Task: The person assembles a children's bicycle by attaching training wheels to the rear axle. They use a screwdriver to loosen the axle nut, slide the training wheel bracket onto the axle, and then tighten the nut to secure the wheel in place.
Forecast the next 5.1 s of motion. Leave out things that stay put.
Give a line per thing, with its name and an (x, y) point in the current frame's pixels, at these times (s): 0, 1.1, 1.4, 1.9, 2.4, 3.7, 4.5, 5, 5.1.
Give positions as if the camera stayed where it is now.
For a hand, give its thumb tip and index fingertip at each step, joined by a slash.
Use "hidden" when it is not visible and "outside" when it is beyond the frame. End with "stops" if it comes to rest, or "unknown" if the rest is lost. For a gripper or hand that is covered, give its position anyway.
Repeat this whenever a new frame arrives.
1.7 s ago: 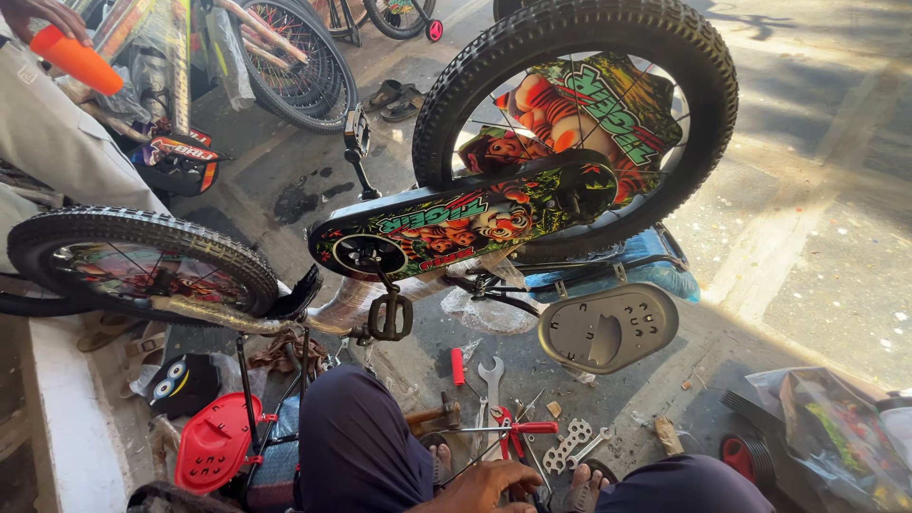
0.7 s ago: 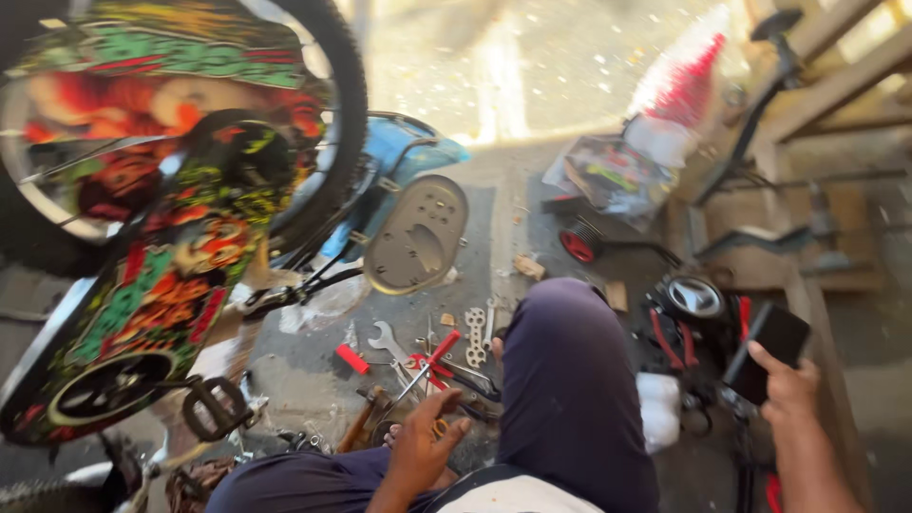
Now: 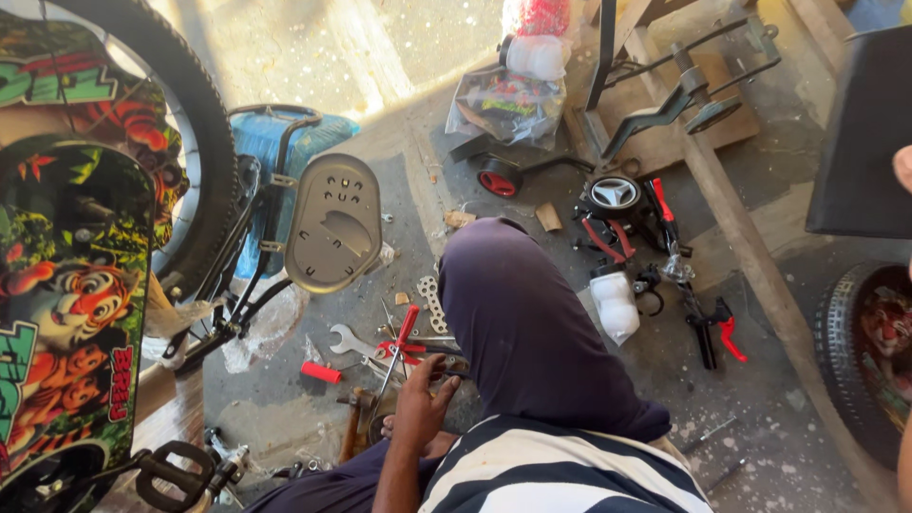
red-handled screwdriver: (403, 335) (403, 335) (403, 335) (403, 335) (381, 331) outside outside outside outside
black bicycle pedal and crank: (174, 475) (174, 475) (207, 434) outside (223, 392) (159, 424) (198, 390) stops
left hand: (456, 380)/(444, 356) outside (197, 447)/(189, 442) outside (196, 445)/(220, 414) outside/(89, 509) outside outside outside
right hand: (845, 192)/(872, 156) (475, 191)/(484, 164) (352, 197)/(357, 168) (250, 291)/(254, 265) (398, 318)/(383, 299) outside outside outside outside

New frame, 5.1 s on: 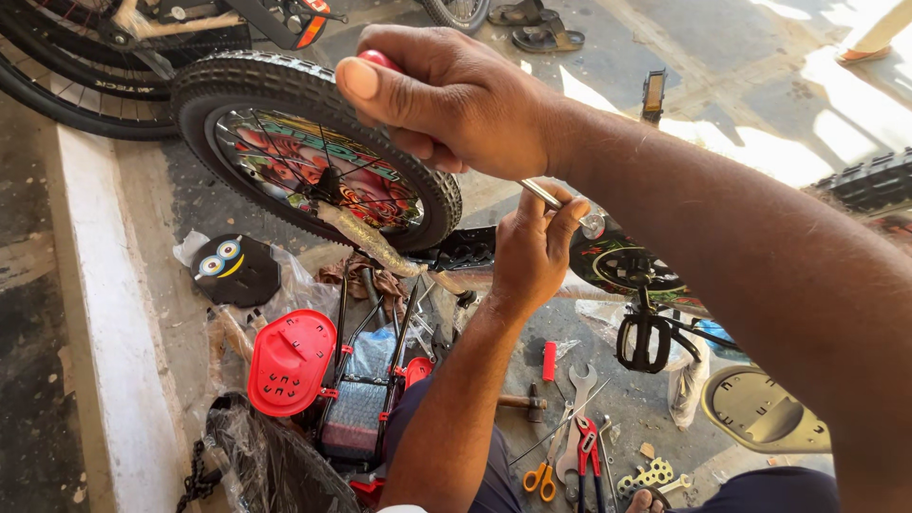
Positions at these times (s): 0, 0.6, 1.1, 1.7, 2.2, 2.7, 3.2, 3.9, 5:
red-handled screwdriver: (524, 182) (519, 187) (355, 76) (488, 170) (448, 158) (448, 180) (448, 186) (445, 200) (425, 212)
left hand: (583, 203)/(567, 198) (579, 205)/(565, 201) (603, 240)/(592, 213) (575, 223)/(588, 214) (578, 226)/(591, 213) (579, 231)/(589, 223) (583, 237)/(592, 228) (581, 218)/(593, 210) (576, 221)/(586, 216)
right hand: (349, 78)/(386, 120) (333, 99)/(373, 133) (332, 111)/(367, 113) (326, 134)/(335, 109) (334, 127)/(336, 124) (324, 167)/(333, 163) (327, 179)/(331, 190) (292, 205)/(288, 181) (283, 204)/(284, 189)

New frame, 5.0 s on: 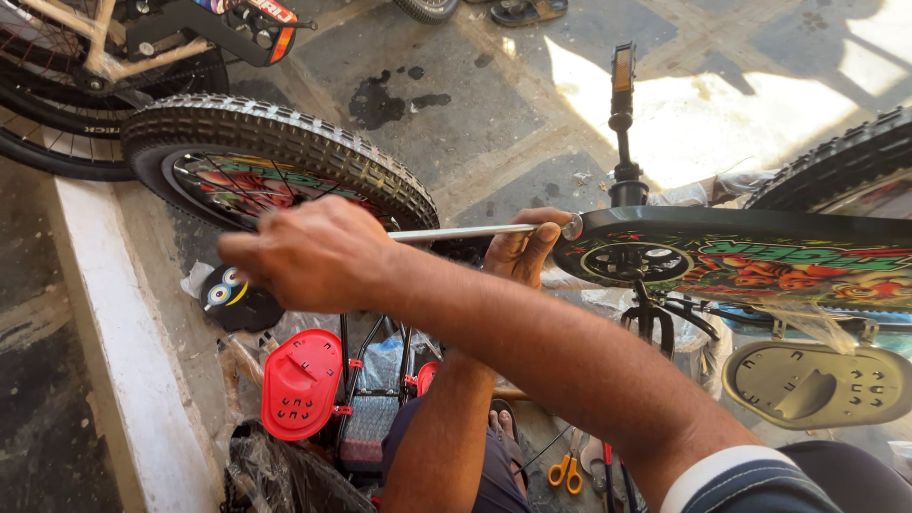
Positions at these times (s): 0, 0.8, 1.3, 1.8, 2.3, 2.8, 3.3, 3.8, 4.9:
red-handled screwdriver: (399, 237) (424, 214) (423, 255) outside (707, 412) (606, 400) (600, 416) (613, 409) (581, 405)
black bicycle pedal and crank: (647, 328) (647, 328) (647, 328) (647, 328) (647, 328) (643, 292) (607, 275) (664, 313) (618, 299)
rear bicycle wheel with cartoon disc: (855, 178) (855, 178) (855, 178) (855, 178) (855, 178) (888, 191) outside outside (879, 286)
left hand: (556, 226)/(566, 219) (552, 229)/(560, 221) (573, 235)/(562, 204) (583, 240)/(568, 208) (557, 258)/(529, 232) (625, 296)/(655, 295) (583, 284)/(609, 278) (655, 305)/(662, 307) (623, 299)/(616, 290)
right hand: (245, 256)/(245, 239) (215, 226)/(225, 204) (259, 301)/(195, 272) outside (699, 411)/(697, 406) (602, 391)/(600, 387) (600, 409)/(602, 400) (579, 411)/(589, 402) (569, 410)/(578, 399)

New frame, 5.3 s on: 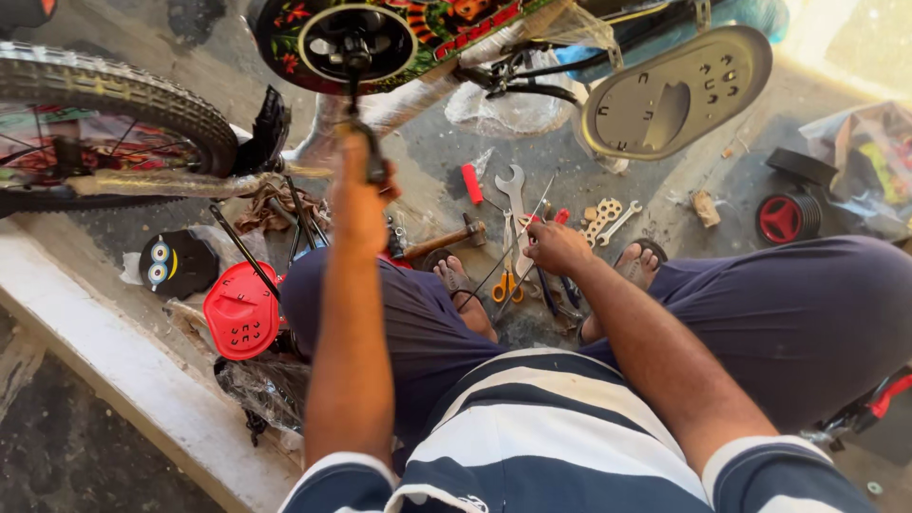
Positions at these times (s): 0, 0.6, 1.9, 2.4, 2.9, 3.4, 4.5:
black bicycle pedal and crank: (365, 154) (270, 142) stops
left hand: (351, 126)/(374, 128) (272, 168)/(336, 127) (519, 196)/(507, 177) (521, 222)/(512, 204) (533, 246)/(526, 225) (552, 142)/(532, 99) outside
right hand: (527, 252)/(533, 235) (534, 264)/(532, 248) (640, 198)/(636, 195) (841, 277)/(841, 277) (666, 304)/(694, 293) (886, 208)/(892, 197) outside

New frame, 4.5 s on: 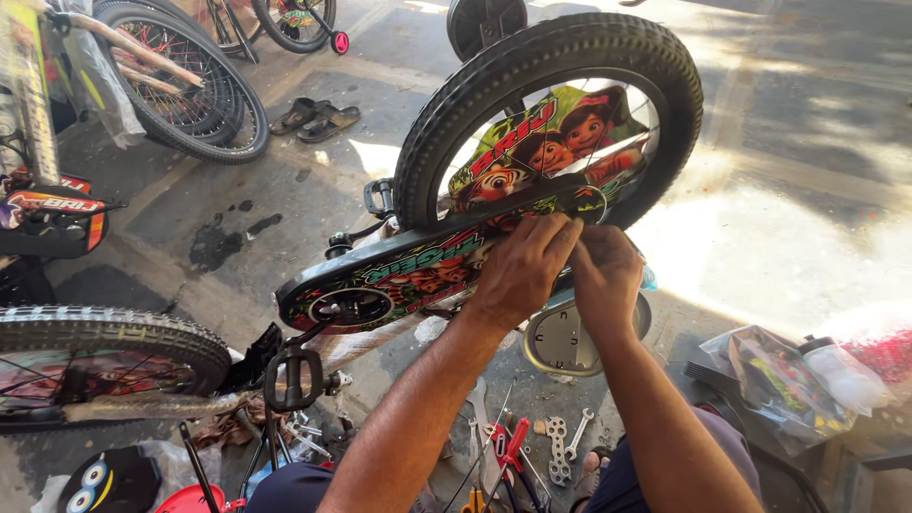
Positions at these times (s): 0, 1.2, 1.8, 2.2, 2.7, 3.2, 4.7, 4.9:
red and black training wheel with bracket: (703, 416) (703, 416) (703, 416) (703, 416) (703, 416) (703, 416) (690, 320) (586, 309)
small metal axle fitting: (577, 228) (574, 229) (562, 230) (558, 239) hidden hidden (564, 219) hidden
left hand: (563, 248)/(577, 215) (567, 251)/(572, 229) (525, 229)/(524, 192) (515, 255)/(513, 226) (497, 398)/(491, 396) (503, 457)/(488, 451) (570, 420)/(565, 375) (605, 374)/(601, 318)
right hand: (573, 239)/(577, 237) (567, 249)/(582, 221) (551, 235)/(571, 220) (547, 248)/(565, 229) unknown

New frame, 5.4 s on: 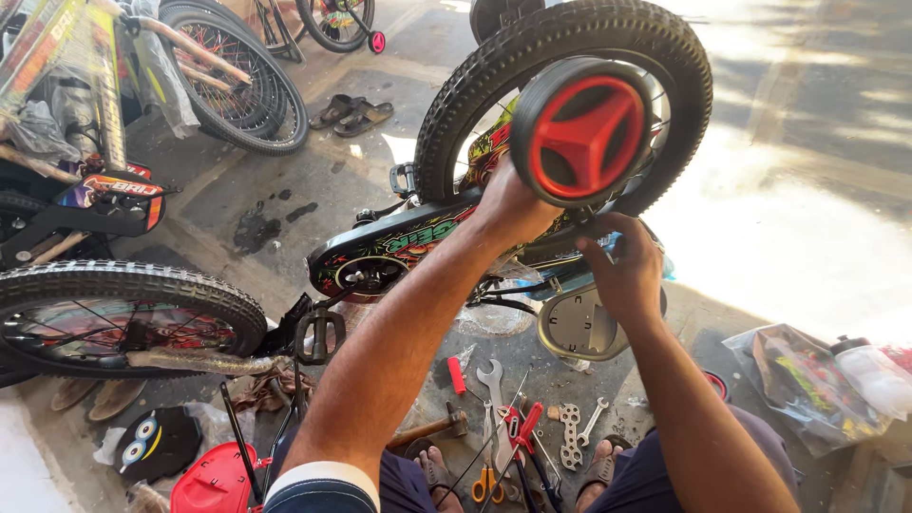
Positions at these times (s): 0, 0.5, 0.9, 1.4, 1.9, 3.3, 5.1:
red and black training wheel with bracket: (584, 135) (603, 183) (619, 148) (611, 157) (589, 169) (567, 225) (581, 265)
left hand: (579, 189)/(579, 171) (584, 199)/(576, 160) (583, 197)/(571, 142) (572, 190)/(565, 167) (565, 210)/(566, 177) (569, 197)/(565, 175) (604, 233)/(627, 193)
right hand: (581, 243)/(601, 222) (580, 239)/(596, 225) (523, 285)/(532, 260) (509, 281)/(516, 269) (564, 253)/(567, 236) (600, 238)/(598, 232) (587, 265)/(581, 253)

